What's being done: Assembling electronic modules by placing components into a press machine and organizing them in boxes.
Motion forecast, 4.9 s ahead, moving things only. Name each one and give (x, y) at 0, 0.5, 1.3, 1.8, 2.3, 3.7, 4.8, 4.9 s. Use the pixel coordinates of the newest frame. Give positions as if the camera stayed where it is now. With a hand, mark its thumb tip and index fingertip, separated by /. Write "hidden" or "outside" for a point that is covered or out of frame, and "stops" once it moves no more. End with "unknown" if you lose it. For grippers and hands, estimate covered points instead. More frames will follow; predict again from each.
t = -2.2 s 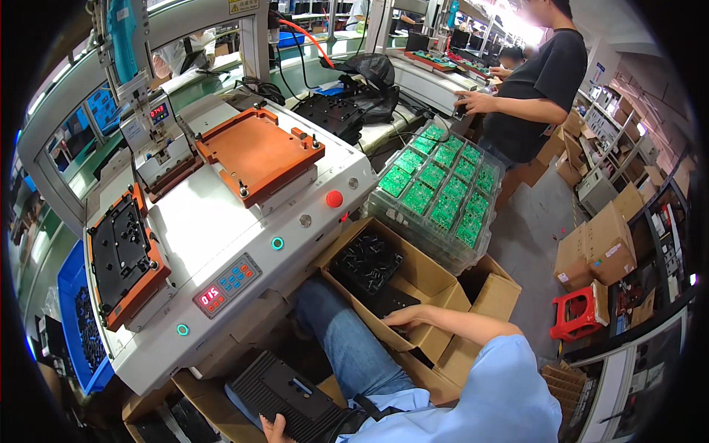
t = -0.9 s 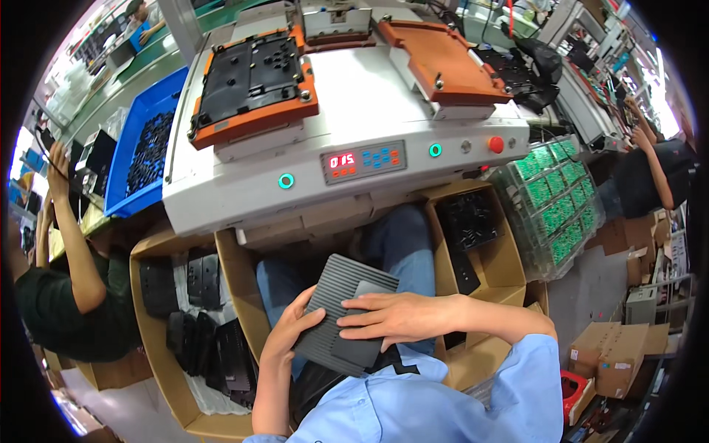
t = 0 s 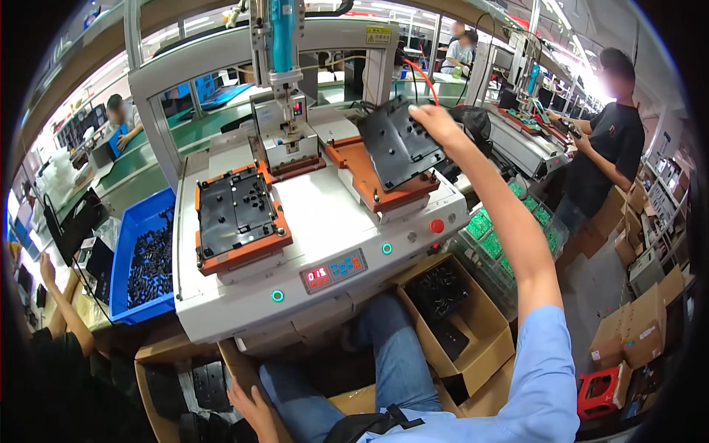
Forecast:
ribbed black plastic housing: (401, 142) (373, 162) (364, 150) stops
right hand: (407, 111)/(408, 123) (384, 147)/(397, 149) (371, 132)/(385, 132) (373, 130)/(382, 132) (412, 170)/(420, 173) (410, 213)/(416, 193) (274, 209)/(285, 199) (268, 191)/(283, 185)

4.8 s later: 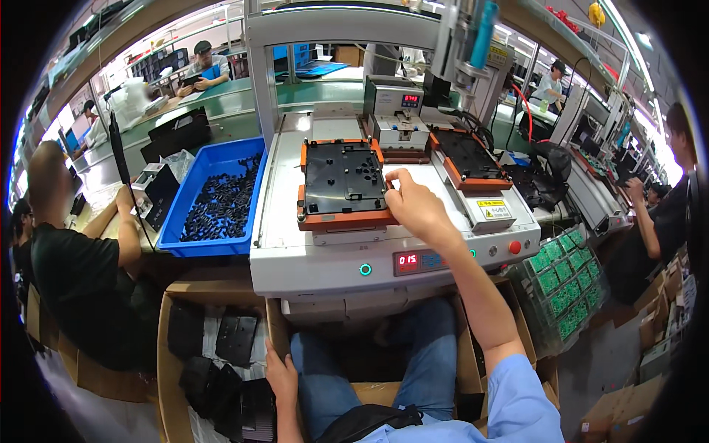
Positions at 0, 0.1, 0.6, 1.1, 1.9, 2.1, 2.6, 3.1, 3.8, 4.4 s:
ribbed black plastic housing: (343, 177) (343, 177) (343, 177) (340, 165) (546, 274) (573, 273) (554, 268) (535, 181) hidden hidden
left hand: (288, 358)/(265, 340) (288, 359)/(266, 341) (290, 358)/(266, 339) (289, 359)/(265, 340) (278, 349)/(258, 333) (277, 352)/(259, 336) (273, 353)/(257, 340) (273, 353)/(256, 342) (240, 390)/(232, 382) (237, 399)/(227, 388)
right hand: (387, 187)/(396, 181) (384, 169)/(395, 168) (373, 143)/(385, 160) (365, 164)/(378, 161) (566, 293)/(564, 287) (580, 291)/(578, 289) (568, 284)/(564, 283) (556, 184)/(549, 186) (500, 339)/(498, 336) (480, 359)/(475, 361)

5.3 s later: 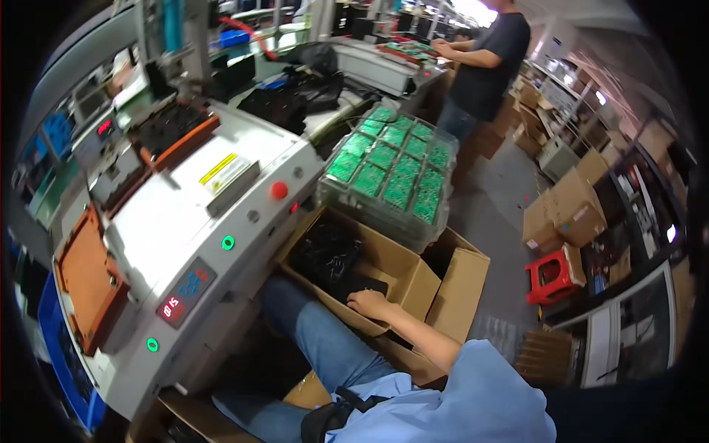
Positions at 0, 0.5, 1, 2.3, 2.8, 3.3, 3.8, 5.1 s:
ribbed black plastic housing: hidden hidden hidden (292, 375) (276, 385) (262, 376) (265, 372) (268, 387)
small translucent plastic strip: hidden hidden hidden hidden (340, 265) (335, 243) (279, 348) (281, 365)
left hand: outside outside outside (270, 400)/(267, 379) (268, 398)/(256, 383) (266, 391)/(248, 376) (273, 391)/(254, 378) (264, 402)/(245, 387)
right hand: (351, 304)/(351, 301) (476, 64)/(484, 58) (317, 301)/(305, 305) (295, 349)/(300, 355) (341, 265)/(345, 258) (336, 245)/(340, 243) (282, 351)/(285, 343) (362, 307)/(364, 298)

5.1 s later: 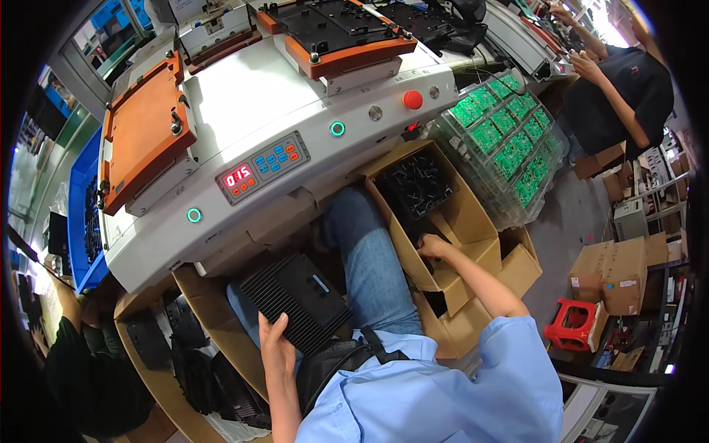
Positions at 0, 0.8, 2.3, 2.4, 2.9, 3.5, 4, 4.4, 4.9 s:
ribbed black plastic housing: (296, 302) (296, 300) (306, 290) (303, 290) (283, 330) (128, 87) (144, 114) (141, 121) (140, 113)
small black cover plate: (422, 238) (437, 248) (328, 279) (324, 280) hidden hidden hidden hidden hidden
left hand: (285, 317)/(271, 294) (284, 313)/(271, 291) (303, 300)/(290, 279) (300, 300)/(288, 278) (251, 305)/(284, 298) (235, 310)/(242, 299) (241, 311)/(247, 301) stops
right hand: (415, 256)/(420, 248) (444, 235)/(441, 233) (315, 279)/(330, 222) (312, 280)/(326, 225) (333, 321)/(306, 314) (179, 22)/(197, 33) (187, 66)/(224, 59) (178, 74)/(226, 71) (183, 43)/(217, 34)

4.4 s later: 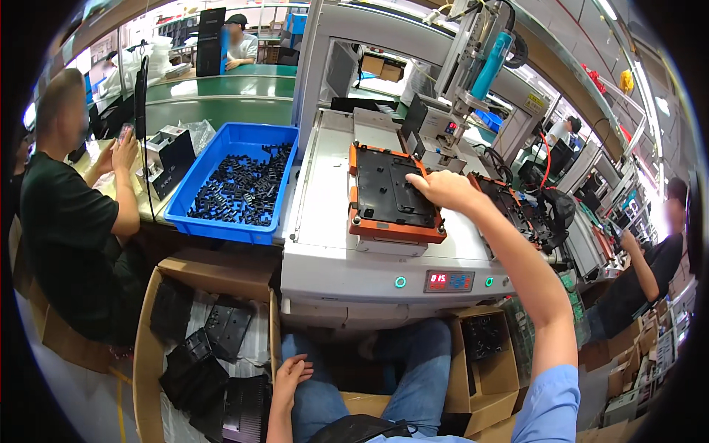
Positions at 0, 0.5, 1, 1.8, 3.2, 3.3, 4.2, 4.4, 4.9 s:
ribbed black plastic housing: hidden hidden hidden hidden hidden hidden (173, 338) (150, 333) (315, 378)
left hand: (302, 362)/(306, 357) (302, 361)/(306, 356) (303, 362)/(306, 357) (299, 361)/(303, 356) (273, 368)/(272, 359) (262, 371)/(256, 360) (170, 346)/(162, 335) (148, 335)/(132, 328) (292, 363)/(305, 359)
right hand: (412, 174)/(433, 197) (411, 146)/(429, 159) (413, 151)/(423, 162) (411, 154)/(409, 162) (393, 294)/(415, 262) (391, 306)/(411, 276) (468, 361)/(467, 356) (482, 370)/(484, 369) (478, 365)/(475, 365)

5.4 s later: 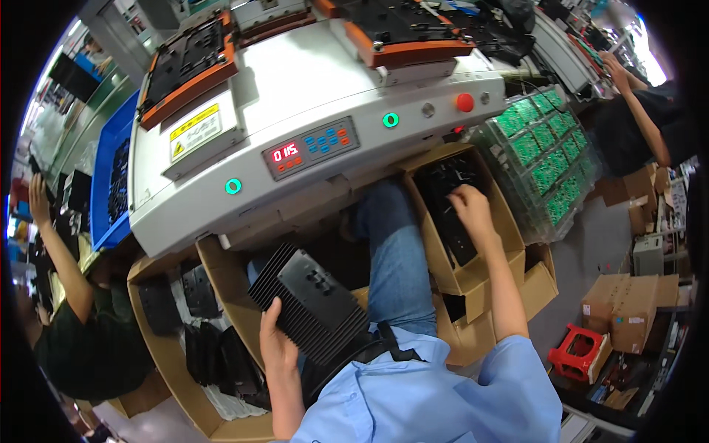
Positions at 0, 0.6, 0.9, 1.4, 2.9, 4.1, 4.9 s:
ribbed black plastic housing: (309, 303) (323, 283) (316, 284) (320, 287) (323, 298) (330, 278) (330, 276)
small translucent plastic strip: (449, 197) (358, 245) (340, 252) (343, 255) (347, 280) hidden hidden
left hand: (276, 300)/(282, 291) (303, 293)/(306, 279) (305, 297)/(306, 281) (314, 302)/(312, 283) (299, 290)/(298, 276) (289, 282)/(318, 298) (325, 299)/(324, 265)
right hand: (455, 197)/(457, 193) (377, 246)/(381, 238) (354, 261)/(353, 253) (354, 264)/(354, 256) (471, 258)/(482, 233) (370, 294)/(357, 271) (452, 23)/(456, 34)

